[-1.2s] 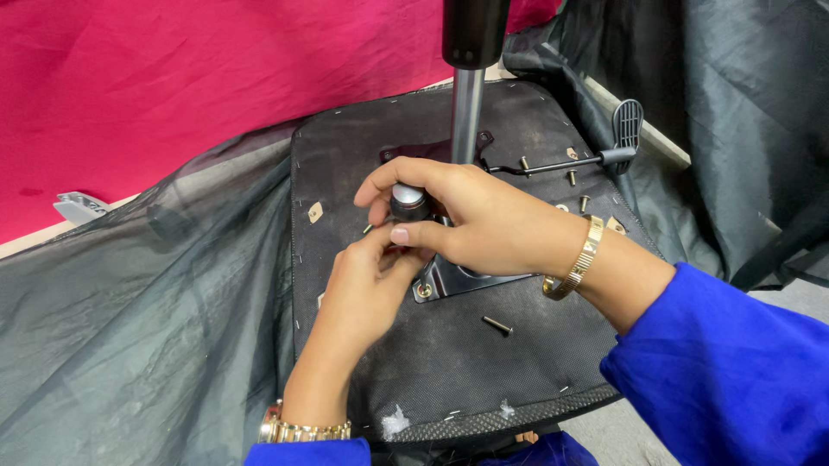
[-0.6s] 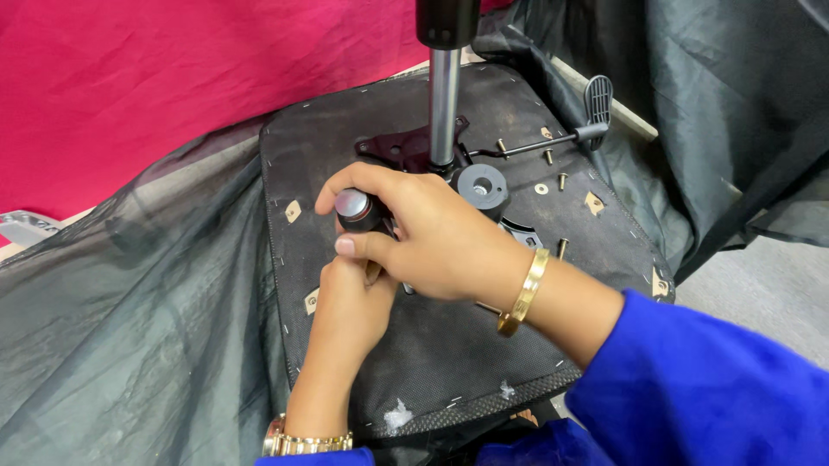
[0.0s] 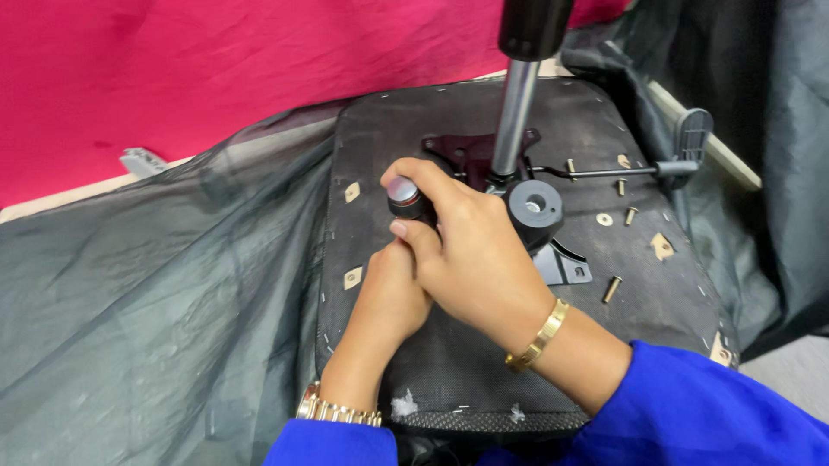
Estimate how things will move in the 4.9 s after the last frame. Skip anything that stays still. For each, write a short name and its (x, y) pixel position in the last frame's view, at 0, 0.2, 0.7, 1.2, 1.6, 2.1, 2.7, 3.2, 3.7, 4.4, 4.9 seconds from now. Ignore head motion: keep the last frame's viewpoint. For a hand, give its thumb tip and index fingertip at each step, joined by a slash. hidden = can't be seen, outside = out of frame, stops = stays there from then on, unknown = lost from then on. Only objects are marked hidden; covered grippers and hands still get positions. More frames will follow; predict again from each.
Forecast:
red and black screwdriver: (411, 210) (422, 221) (437, 243) (444, 218) (445, 224) (444, 216) (452, 242) (461, 218) (465, 222) (504, 211) (659, 197)
left hand: (435, 254)/(431, 241) (451, 254)/(442, 242) (455, 248)/(445, 249) (464, 231)/(443, 225) (459, 230)/(439, 220) (464, 236)/(447, 236) (458, 259)/(454, 247) (473, 249)/(461, 238) (465, 249)/(457, 225) (471, 266)/(472, 229) (585, 261)/(563, 248)
right hand: (397, 230)/(391, 180) (400, 252)/(390, 226) (381, 159)/(429, 212) (401, 194)/(456, 201) (392, 159)/(438, 190) (395, 173)/(440, 196) (433, 145)/(452, 210) (418, 198)/(450, 234) (459, 145)/(457, 190) (452, 189)/(473, 224) (618, 169)/(633, 212)

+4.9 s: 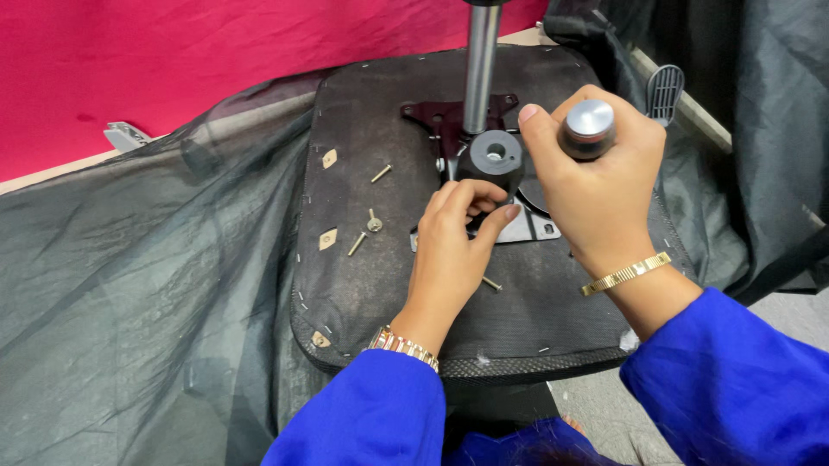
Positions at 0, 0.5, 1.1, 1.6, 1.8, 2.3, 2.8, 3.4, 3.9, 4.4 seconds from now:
red and black screwdriver: (584, 140) (546, 164) (538, 156) (538, 149) (536, 148) (603, 186) (580, 203) (552, 178) (590, 206) (590, 206)
left hand: (518, 209)/(499, 198) (534, 192)/(484, 144) (525, 188)/(476, 142) (519, 185)/(482, 143) (533, 207)/(485, 143) (511, 189)/(490, 110) (510, 173)/(494, 136) (510, 180)/(492, 121) (509, 178)/(480, 124) (512, 181)/(480, 115)
right hand: (528, 106)/(548, 150) (521, 174)/(520, 129) (517, 171)/(520, 127) (513, 180)/(518, 129) (515, 178)/(519, 130) (598, 215)/(599, 186) (575, 232)/(573, 199) (573, 204)/(551, 159) (639, 143)/(635, 134) (595, 173)/(602, 159)

